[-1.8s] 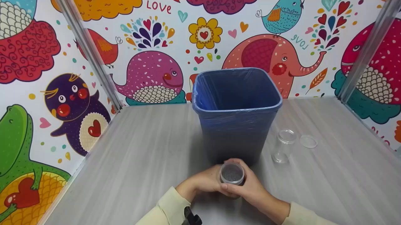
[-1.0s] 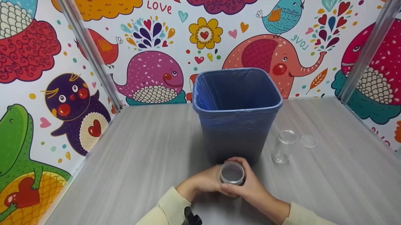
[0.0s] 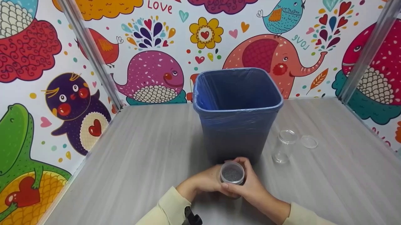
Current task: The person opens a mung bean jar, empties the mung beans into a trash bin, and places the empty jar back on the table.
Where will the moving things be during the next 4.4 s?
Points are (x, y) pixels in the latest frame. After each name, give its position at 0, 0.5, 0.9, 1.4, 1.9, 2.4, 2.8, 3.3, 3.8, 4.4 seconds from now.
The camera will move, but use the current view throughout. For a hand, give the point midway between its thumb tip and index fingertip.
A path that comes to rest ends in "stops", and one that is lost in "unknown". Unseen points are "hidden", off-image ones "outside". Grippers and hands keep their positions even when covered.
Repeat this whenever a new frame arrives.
clear round jar lid: (232, 172) (233, 173) (232, 172) (232, 172) (232, 172) (232, 173) (233, 172) (232, 172) (233, 172) (239, 164)
right hand: (228, 176) (224, 176) (226, 175) (228, 176) (226, 176) (223, 175) (227, 175) (227, 176) (226, 175) (233, 165)

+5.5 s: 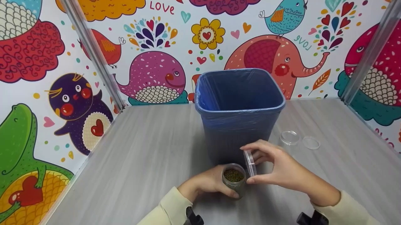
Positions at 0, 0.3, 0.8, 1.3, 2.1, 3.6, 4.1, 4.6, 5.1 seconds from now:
clear mung bean jar: (234, 181) (234, 181) (234, 181) (234, 181) (234, 181) (233, 182) (234, 181) (229, 177) (208, 164)
clear round jar lid: (250, 164) (255, 170) (261, 181) (262, 186) (263, 186) stops
left hand: (241, 188) (241, 189) (241, 188) (241, 188) (241, 189) (241, 189) (241, 189) (237, 184) (217, 172)
right hand: (244, 168) (251, 174) (258, 190) (259, 194) (260, 194) (260, 106) (256, 114) (259, 116) (257, 118)

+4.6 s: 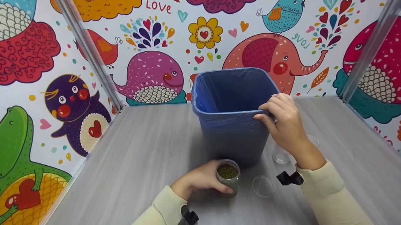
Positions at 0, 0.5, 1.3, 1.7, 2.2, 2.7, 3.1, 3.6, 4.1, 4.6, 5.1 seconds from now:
clear mung bean jar: (228, 178) (207, 165) (172, 129) (170, 105) (178, 86) (189, 77) (191, 76) stops
left hand: (235, 184) (215, 173) (182, 124) (177, 97) (186, 82) (197, 77) (201, 77) (203, 78) (202, 79) (203, 75) (202, 74)

